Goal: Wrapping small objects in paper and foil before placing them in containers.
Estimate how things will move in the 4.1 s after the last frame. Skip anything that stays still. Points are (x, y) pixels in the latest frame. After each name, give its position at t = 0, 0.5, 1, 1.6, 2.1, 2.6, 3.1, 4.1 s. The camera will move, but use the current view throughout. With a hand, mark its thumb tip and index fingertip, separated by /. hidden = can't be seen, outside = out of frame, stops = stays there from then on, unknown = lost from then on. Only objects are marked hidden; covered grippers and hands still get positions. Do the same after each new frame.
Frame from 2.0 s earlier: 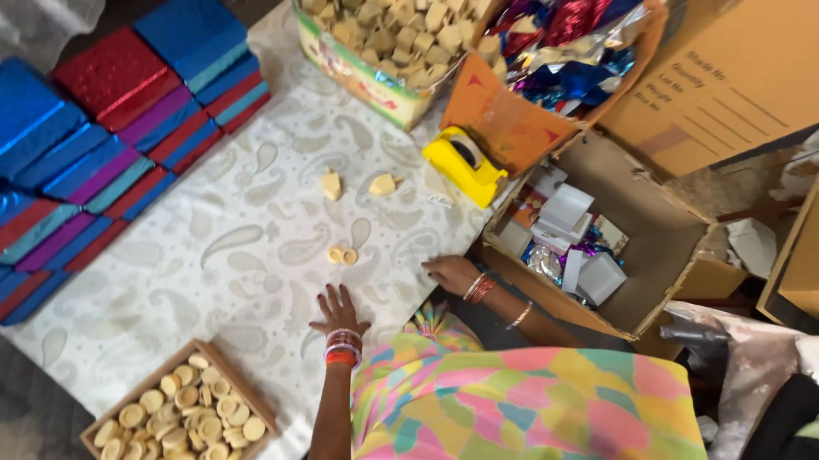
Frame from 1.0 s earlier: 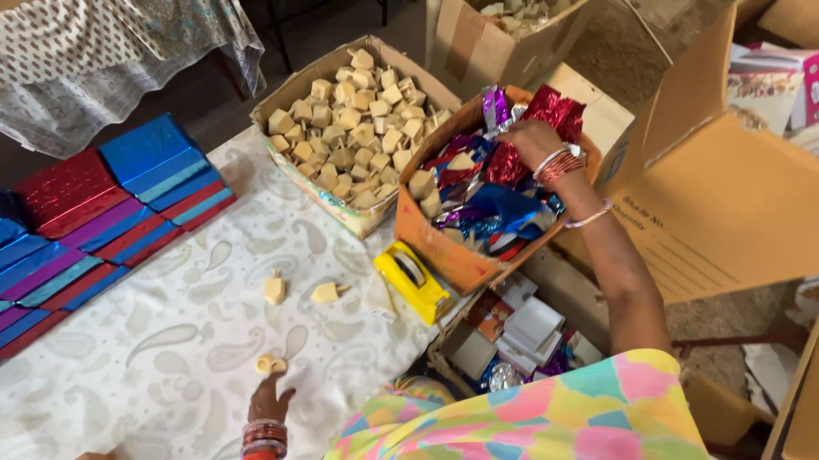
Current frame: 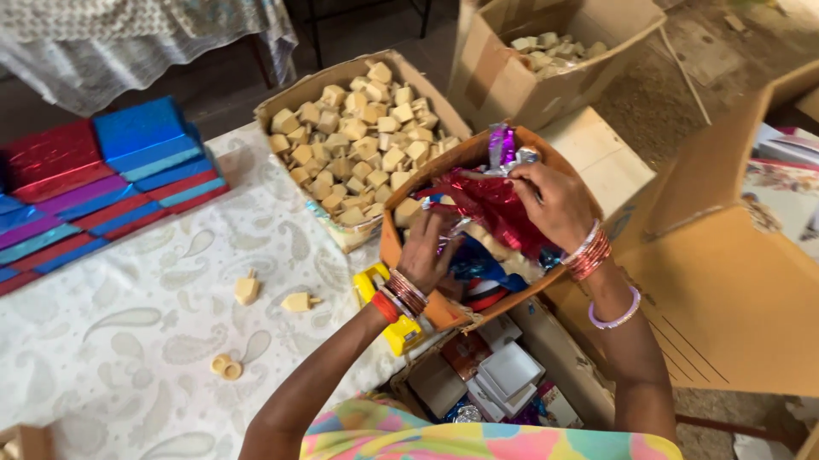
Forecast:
red foil sheet with silver back: (493, 211) (313, 297) (181, 394) (181, 403) (229, 400) (231, 403) (231, 416) (236, 398)
left hand: (458, 239)/(450, 216) (304, 274)/(302, 255) (162, 366)/(157, 361) (164, 382)/(161, 378) (247, 417)/(211, 403) (258, 417)/(227, 411) (245, 426)/(216, 412) (256, 379)/(264, 362)
right hand: (510, 184)/(516, 174) (351, 225)/(357, 217) (259, 320)/(271, 297) (257, 379)/(263, 350) (289, 381)/(290, 356) (262, 389)/(249, 370) (265, 407)/(251, 373) (268, 445)/(251, 425)

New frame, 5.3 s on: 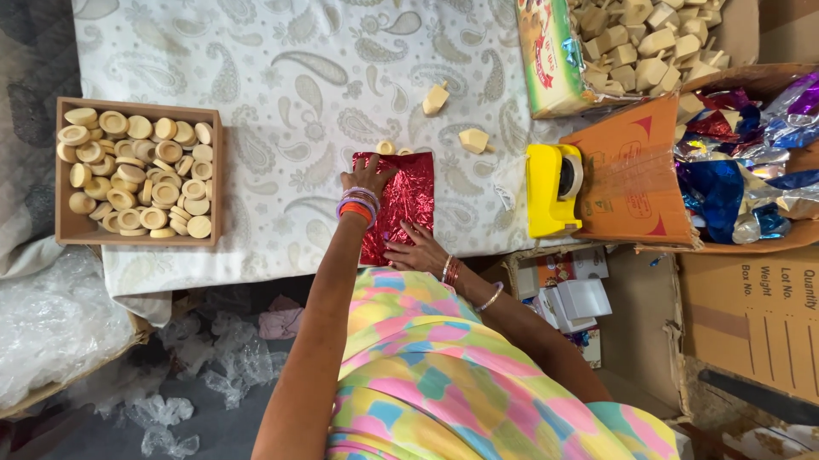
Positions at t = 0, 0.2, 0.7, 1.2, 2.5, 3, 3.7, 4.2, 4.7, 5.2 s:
red foil sheet with silver back: (398, 207) (399, 205) (400, 204) (401, 204) (395, 206) (420, 225) (433, 231) (442, 225) (444, 226) (450, 236)
left hand: (376, 187)/(395, 168) (375, 188)/(396, 165) (379, 206)/(395, 167) (374, 220)/(394, 173) (385, 232)/(384, 214) (399, 222)/(397, 214) (391, 200)/(393, 205) (394, 197)/(396, 201) (406, 196)/(407, 191) (422, 233)/(411, 182)
right hand: (395, 264)/(383, 251) (398, 272)/(387, 259) (404, 259)/(394, 244) (380, 281)/(367, 265) (426, 208)/(419, 192) (458, 195)/(459, 201) (475, 181)/(470, 182) (483, 175)/(478, 177) (490, 178)/(484, 176) (505, 180)/(502, 176)

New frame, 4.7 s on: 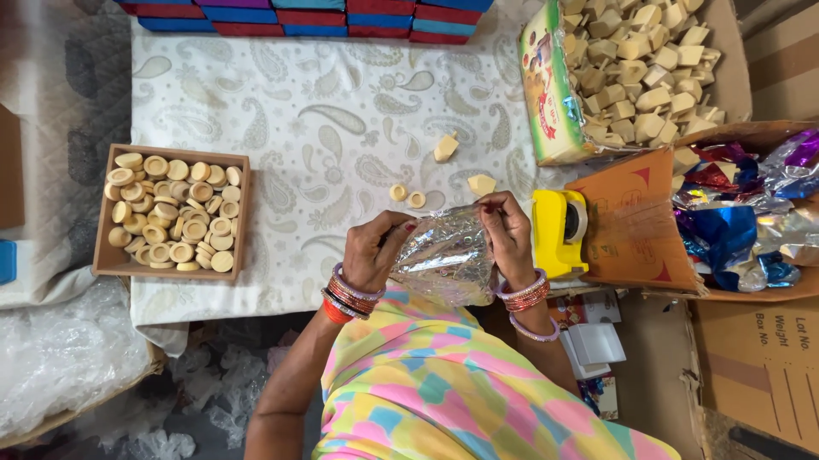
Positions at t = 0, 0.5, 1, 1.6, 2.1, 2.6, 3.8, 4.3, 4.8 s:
red foil sheet with silver back: (443, 253) (449, 262) (460, 285) (514, 274) (440, 277) (410, 235) (399, 230) (408, 225) (413, 221)
small white box tray: (594, 342) (594, 342) (594, 342) (594, 342) (594, 342) (594, 342) (604, 342) (594, 332) (453, 263)
left hand: (407, 224)/(409, 220) (422, 258)/(413, 212) (434, 231)/(433, 228) (439, 228)/(456, 231) (409, 247)/(421, 238) (382, 239)/(381, 233) (373, 248)/(355, 244) (382, 250)/(372, 244) (391, 265)/(380, 245)
right hand: (486, 209)/(480, 207) (500, 211)/(497, 207) (498, 218)/(499, 211) (460, 231)/(461, 200) (452, 214)/(438, 197) (511, 223)/(514, 209) (564, 350)/(593, 343) (570, 335)/(579, 338) (466, 304)/(466, 292)

